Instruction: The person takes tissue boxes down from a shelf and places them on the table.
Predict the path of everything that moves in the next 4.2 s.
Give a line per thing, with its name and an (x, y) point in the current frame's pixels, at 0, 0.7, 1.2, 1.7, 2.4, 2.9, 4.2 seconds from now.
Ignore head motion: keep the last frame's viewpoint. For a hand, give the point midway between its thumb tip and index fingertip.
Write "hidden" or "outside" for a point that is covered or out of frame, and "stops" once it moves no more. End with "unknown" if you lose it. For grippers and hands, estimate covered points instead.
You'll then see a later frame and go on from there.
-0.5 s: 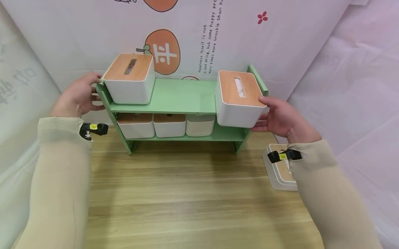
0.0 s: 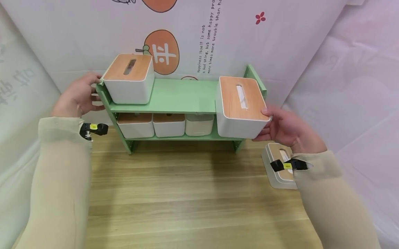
white tissue box with wooden lid: (242, 107) (235, 144) (228, 168) (219, 174) (211, 173) (211, 172) (219, 171)
right hand: (260, 110) (255, 148) (248, 170) (239, 176) (229, 177) (229, 176) (218, 189)

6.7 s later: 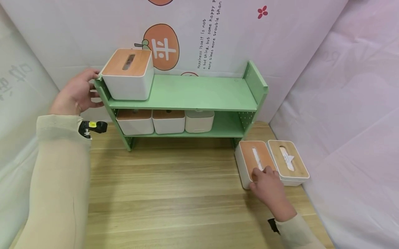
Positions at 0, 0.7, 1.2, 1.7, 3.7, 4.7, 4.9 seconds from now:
white tissue box with wooden lid: (255, 164) (260, 162) (260, 163) (259, 155) stops
white tissue box with wooden lid: (128, 73) (128, 73) (128, 73) (128, 73) (131, 75) (139, 76) (144, 77)
right hand: (257, 181) (260, 180) (260, 180) (237, 149) (150, 88) (138, 90) (143, 91)

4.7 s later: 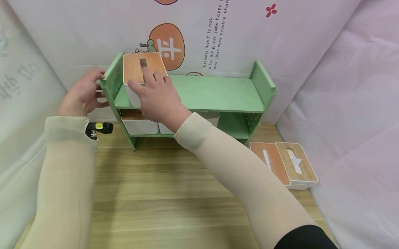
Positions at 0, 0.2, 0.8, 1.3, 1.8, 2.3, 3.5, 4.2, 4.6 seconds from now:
white tissue box with wooden lid: (145, 77) (150, 77) (159, 79) (177, 79) (194, 80) (215, 81) (230, 85) (231, 89) (231, 90)
right hand: (144, 91) (149, 92) (154, 93) (170, 93) (188, 93) (211, 93) (228, 97) stops

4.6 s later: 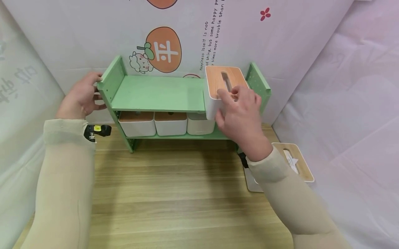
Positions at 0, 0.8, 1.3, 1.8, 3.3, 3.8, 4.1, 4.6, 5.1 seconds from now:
white tissue box with wooden lid: (227, 91) (227, 92) (229, 96) (231, 98) (214, 146) (186, 172) (180, 174) (175, 176) (174, 175)
right hand: (225, 101) (251, 96) (254, 98) (254, 95) (234, 153) (205, 176) (197, 178) (191, 179) (191, 178)

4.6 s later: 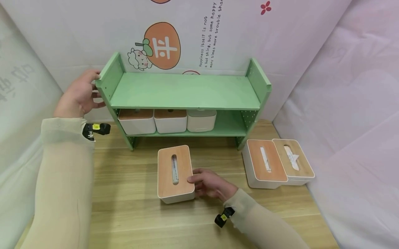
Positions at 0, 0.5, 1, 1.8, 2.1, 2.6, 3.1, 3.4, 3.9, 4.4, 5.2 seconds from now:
white tissue box with wooden lid: (175, 174) (174, 173) (176, 173) (177, 173) (183, 172) (187, 170) (200, 167) (210, 164) (225, 162) (234, 162) (235, 163)
right hand: (192, 176) (191, 176) (192, 177) (179, 192) (184, 190) (186, 189) (198, 184) (206, 180) (223, 176) (231, 175) (253, 146)

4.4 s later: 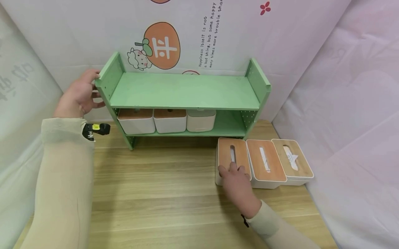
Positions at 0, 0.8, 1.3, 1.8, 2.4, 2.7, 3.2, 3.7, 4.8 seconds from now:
left hand: (108, 72) (108, 72) (109, 73) (108, 72) (109, 72) (108, 72) (106, 73) (88, 79) (210, 129)
right hand: (230, 175) (252, 146) (279, 98) (268, 77) (265, 80) stops

